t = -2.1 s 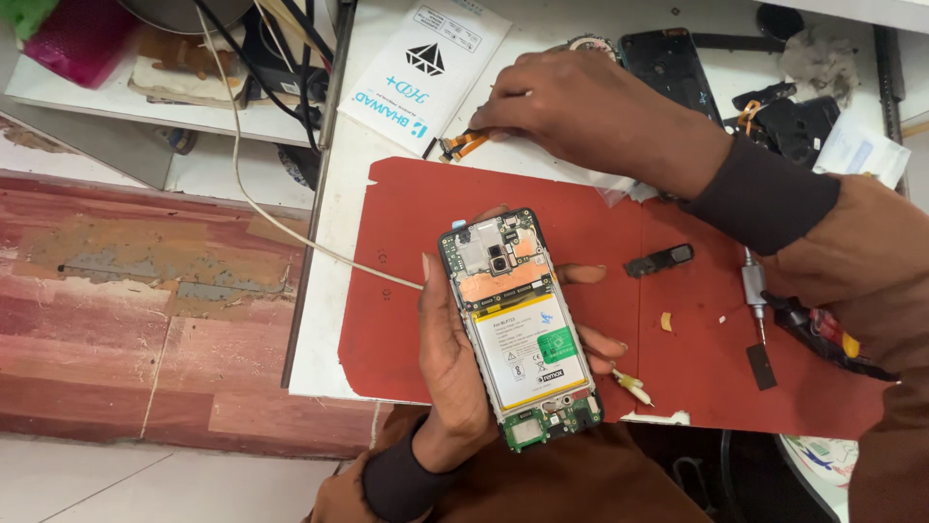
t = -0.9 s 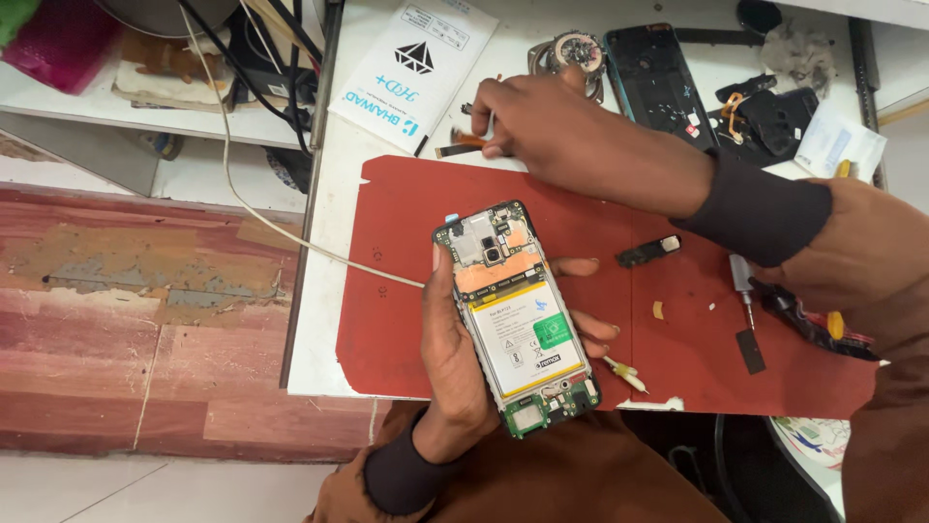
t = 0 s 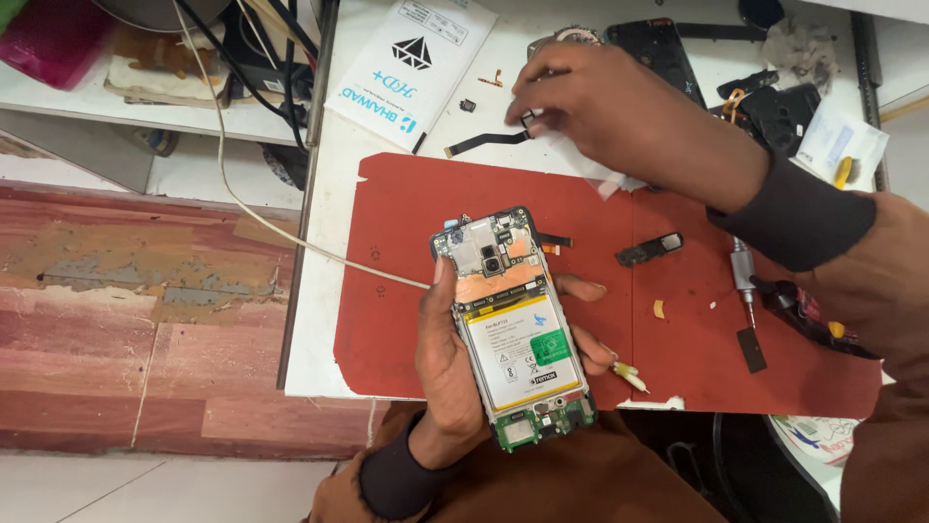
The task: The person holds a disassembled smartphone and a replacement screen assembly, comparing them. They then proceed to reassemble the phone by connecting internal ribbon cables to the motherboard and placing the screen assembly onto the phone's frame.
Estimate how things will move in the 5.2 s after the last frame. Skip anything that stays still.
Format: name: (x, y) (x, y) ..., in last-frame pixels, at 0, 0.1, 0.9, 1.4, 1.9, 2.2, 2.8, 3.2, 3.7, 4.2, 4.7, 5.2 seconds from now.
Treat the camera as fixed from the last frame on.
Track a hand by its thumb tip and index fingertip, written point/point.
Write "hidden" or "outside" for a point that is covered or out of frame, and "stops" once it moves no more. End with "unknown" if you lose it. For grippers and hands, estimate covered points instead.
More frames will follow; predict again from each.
opened smartphone with exposed battery: (514, 328) (513, 327) (522, 327) (535, 328) (537, 329) (537, 331) (566, 350) (568, 358) (563, 347) (557, 356) (527, 348) (419, 335)
bent black and orange ribbon cable: (491, 139) (493, 136) hidden hidden hidden hidden (547, 235) (547, 235) (547, 235) (547, 235) (547, 235) (534, 241)
left hand: (429, 261)/(549, 254) (428, 261)/(548, 255) (438, 273)/(567, 261) (481, 289)/(539, 236) (475, 291)/(548, 253) (481, 313)/(530, 250) (572, 436)/(543, 275) (583, 456)/(543, 277) (551, 412)/(532, 272) (541, 453)/(537, 278) (460, 335)/(523, 270) (358, 268)/(400, 210)
right hand: (532, 128)/(520, 113) (538, 137)/(527, 121) (609, 241)/(622, 208) (583, 310)/(581, 231) (590, 310)/(571, 223) (574, 323)/(588, 298) (586, 350)/(609, 329) (590, 353)/(611, 324) (580, 337)/(598, 321) (576, 340)/(592, 323) (610, 304)/(637, 280) (571, 240)/(579, 223)

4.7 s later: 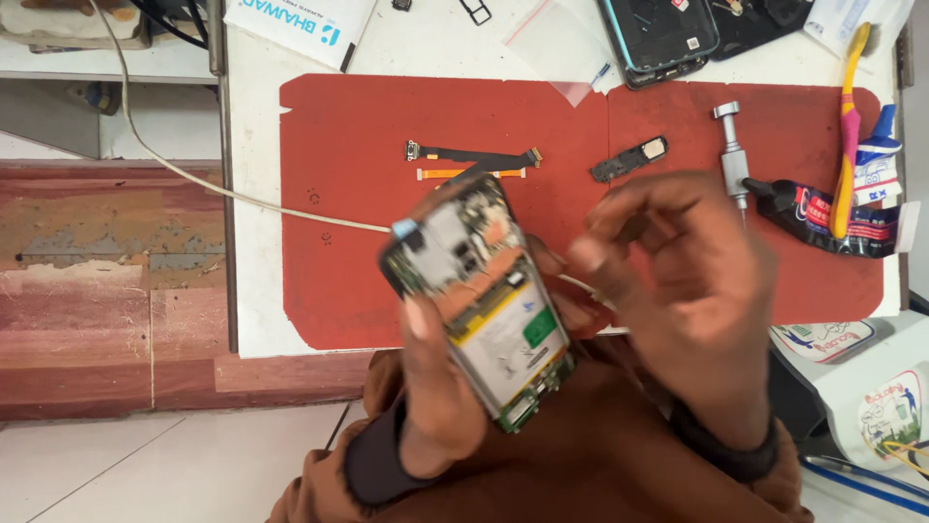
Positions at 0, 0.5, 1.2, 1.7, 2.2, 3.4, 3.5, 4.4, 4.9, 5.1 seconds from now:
opened smartphone with exposed battery: (480, 301) (361, 295) (473, 265) (489, 265) (489, 251) (525, 269) (525, 268) (498, 255) stops
bent black and orange ribbon cable: (488, 166) (490, 170) (585, 282) (569, 306) (565, 273) (555, 306) (556, 306) (532, 283) stops
left hand: (390, 297)/(477, 206) (265, 227)/(322, 148) (492, 220)/(473, 137) (552, 258)/(509, 177) (474, 219)/(483, 163) (544, 285)/(507, 179) (545, 283)/(502, 178) (520, 262)/(448, 152) (517, 251)/(450, 142) (518, 251)/(450, 143)
right hand: (581, 237)/(613, 205) (541, 163)/(549, 142) (656, 248)/(654, 235) (619, 304)/(613, 319) (605, 279)/(596, 282) (554, 240)/(593, 135) (553, 246)/(595, 137) (555, 312)/(592, 151) (572, 296)/(565, 287) (569, 305)/(561, 291)

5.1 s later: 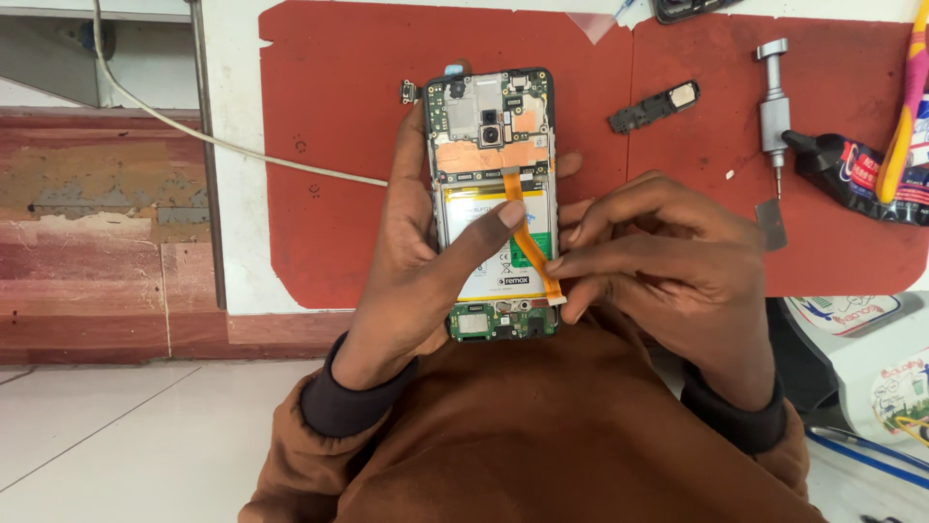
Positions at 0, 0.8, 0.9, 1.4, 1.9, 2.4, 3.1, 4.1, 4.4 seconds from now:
opened smartphone with exposed battery: (495, 206) (493, 197) (493, 198) (492, 190) (491, 188) (489, 185) (451, 174) (413, 218) (414, 219)
bent black and orange ribbon cable: (525, 241) (525, 238) (525, 238) (531, 230) (533, 229) (531, 226) (518, 224) (503, 265) (504, 266)
left hand: (516, 205)/(446, 77) (520, 207)/(444, 72) (520, 207)/(444, 74) (535, 216)/(436, 77) (536, 211)/(442, 78) (536, 208)/(443, 81) (518, 205)/(355, 70) (484, 253)/(269, 160) (476, 254)/(267, 171)
right hand: (573, 268)/(564, 252) (576, 295)/(601, 185) (583, 292)/(590, 209) (573, 292)/(553, 255) (566, 285)/(544, 250) (564, 284)/(548, 240) (574, 273)/(565, 229) (568, 286)/(560, 240) (567, 285)/(560, 236)

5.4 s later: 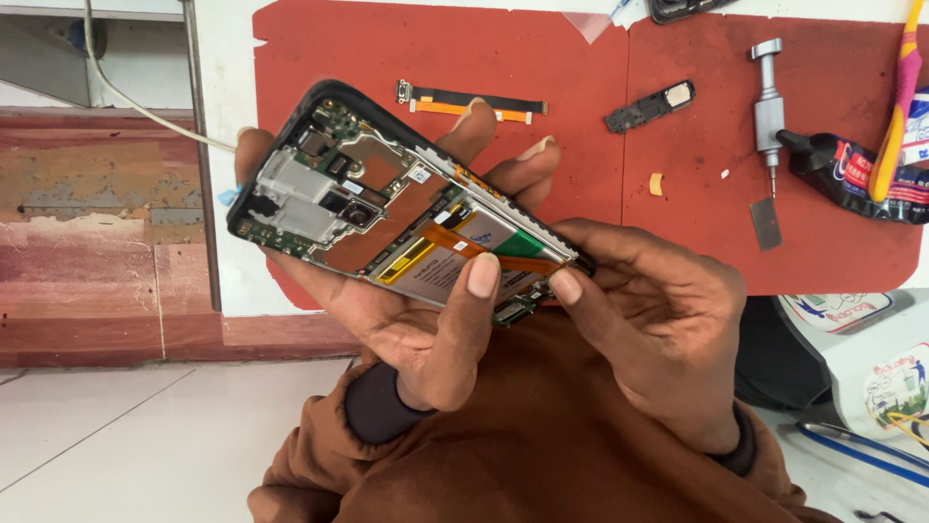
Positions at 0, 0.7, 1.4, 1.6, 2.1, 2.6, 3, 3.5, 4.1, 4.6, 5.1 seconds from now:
opened smartphone with exposed battery: (409, 215) (407, 200) (485, 219) (491, 221) (500, 225) (509, 220) (511, 223) (520, 219) (518, 218) (519, 222) (447, 227)
bent black and orange ribbon cable: (501, 261) (495, 250) (540, 257) (535, 249) hidden hidden hidden hidden hidden hidden (501, 283)
left hand: (485, 253)/(263, 161) (483, 239)/(263, 138) (545, 253)/(399, 137) (548, 258)/(420, 139) (553, 262)/(435, 146) (552, 260)/(441, 141) (558, 254)/(448, 135) (560, 254)/(462, 139) (555, 243)/(464, 128) (556, 253)/(460, 139) (476, 225)/(389, 113)
right hand: (567, 277)/(559, 229) (563, 275)/(553, 223) (584, 243)/(602, 105) (556, 229)/(593, 91) (551, 220)/(593, 88) (555, 217)/(599, 79) (557, 214)/(603, 74) (557, 212)/(604, 101) (564, 223)/(604, 93) (555, 216)/(603, 92) (589, 176)/(589, 69)

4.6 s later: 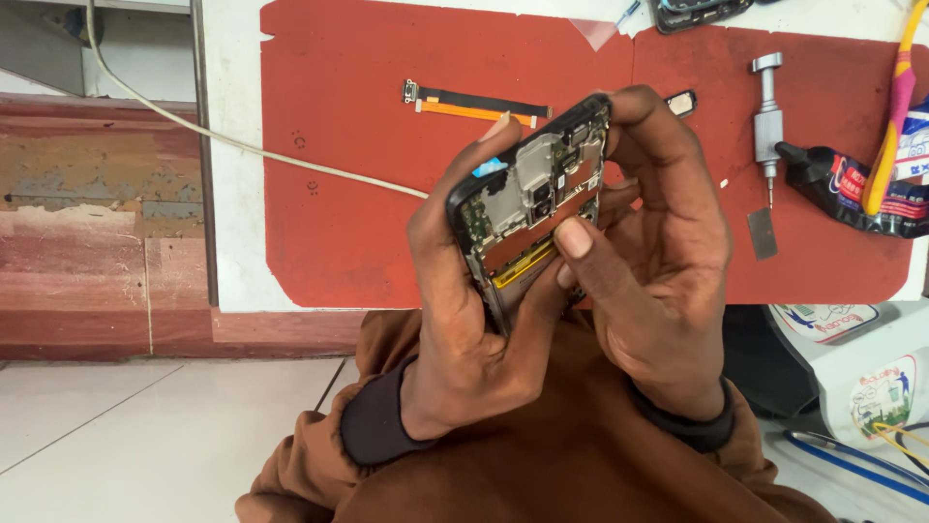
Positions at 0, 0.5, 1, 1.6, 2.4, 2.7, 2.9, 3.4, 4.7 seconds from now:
opened smartphone with exposed battery: (533, 225) (462, 227) (441, 220) (464, 217) (475, 215) (466, 209) (466, 209) (396, 173) (364, 182)
bent black and orange ribbon cable: hidden (514, 284) (489, 262) (507, 253) (515, 250) (507, 246) (504, 244) (444, 203) (411, 197)
black and orange ribbon cable with charging port: (476, 102) (476, 102) (476, 102) (476, 102) (476, 102) (476, 102) (476, 102) (476, 102) (670, 50)
left hand: (568, 257)/(481, 140) (492, 226)/(408, 112) (456, 223)/(377, 109) (479, 236)/(413, 99) (493, 219)/(428, 102) (486, 220)/(435, 95) (485, 202)/(428, 83) (411, 179)/(357, 85) (350, 185)/(297, 107)
right hand: (568, 221)/(619, 101) (606, 182)/(608, 78) (497, 208)/(500, 173) (527, 205)/(546, 145) (528, 208)/(537, 116) (531, 251)/(526, 120) (540, 262)/(533, 133) (547, 168)/(535, 64) (709, 72)/(713, 41)

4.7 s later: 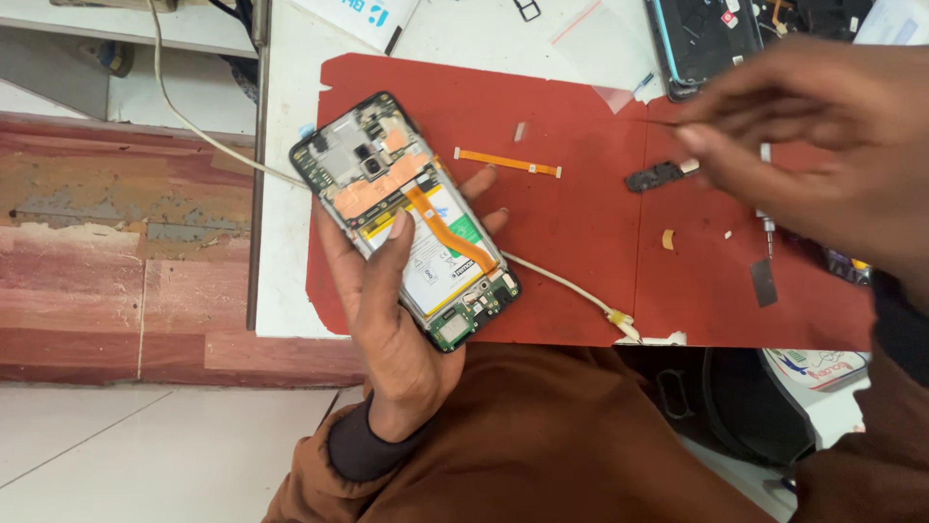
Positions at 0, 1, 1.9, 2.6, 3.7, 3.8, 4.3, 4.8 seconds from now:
opened smartphone with exposed battery: (405, 221) (490, 234) (492, 228) (487, 234) (493, 230) stops
bent black and orange ribbon cable: (446, 235) (517, 267) (525, 268) (518, 268) (523, 268) (523, 272) (528, 281) (527, 285)
black and orange ribbon cable with charging port: (671, 125) (501, 289) (505, 271) stops
left hand: (397, 223)/(348, 153) (473, 242)/(468, 151) (500, 270)/(457, 149) (497, 272)/(455, 150) (499, 275)/(457, 153) (499, 275)/(456, 152) (506, 281)/(465, 153) (507, 282)/(461, 152)
right hand: (702, 144)/(703, 119) (526, 225)/(511, 205) (525, 215)/(517, 189) (527, 212)/(529, 177) (511, 245)/(504, 203) (523, 255)/(510, 204) (523, 264)/(513, 213) (532, 272)/(507, 212)

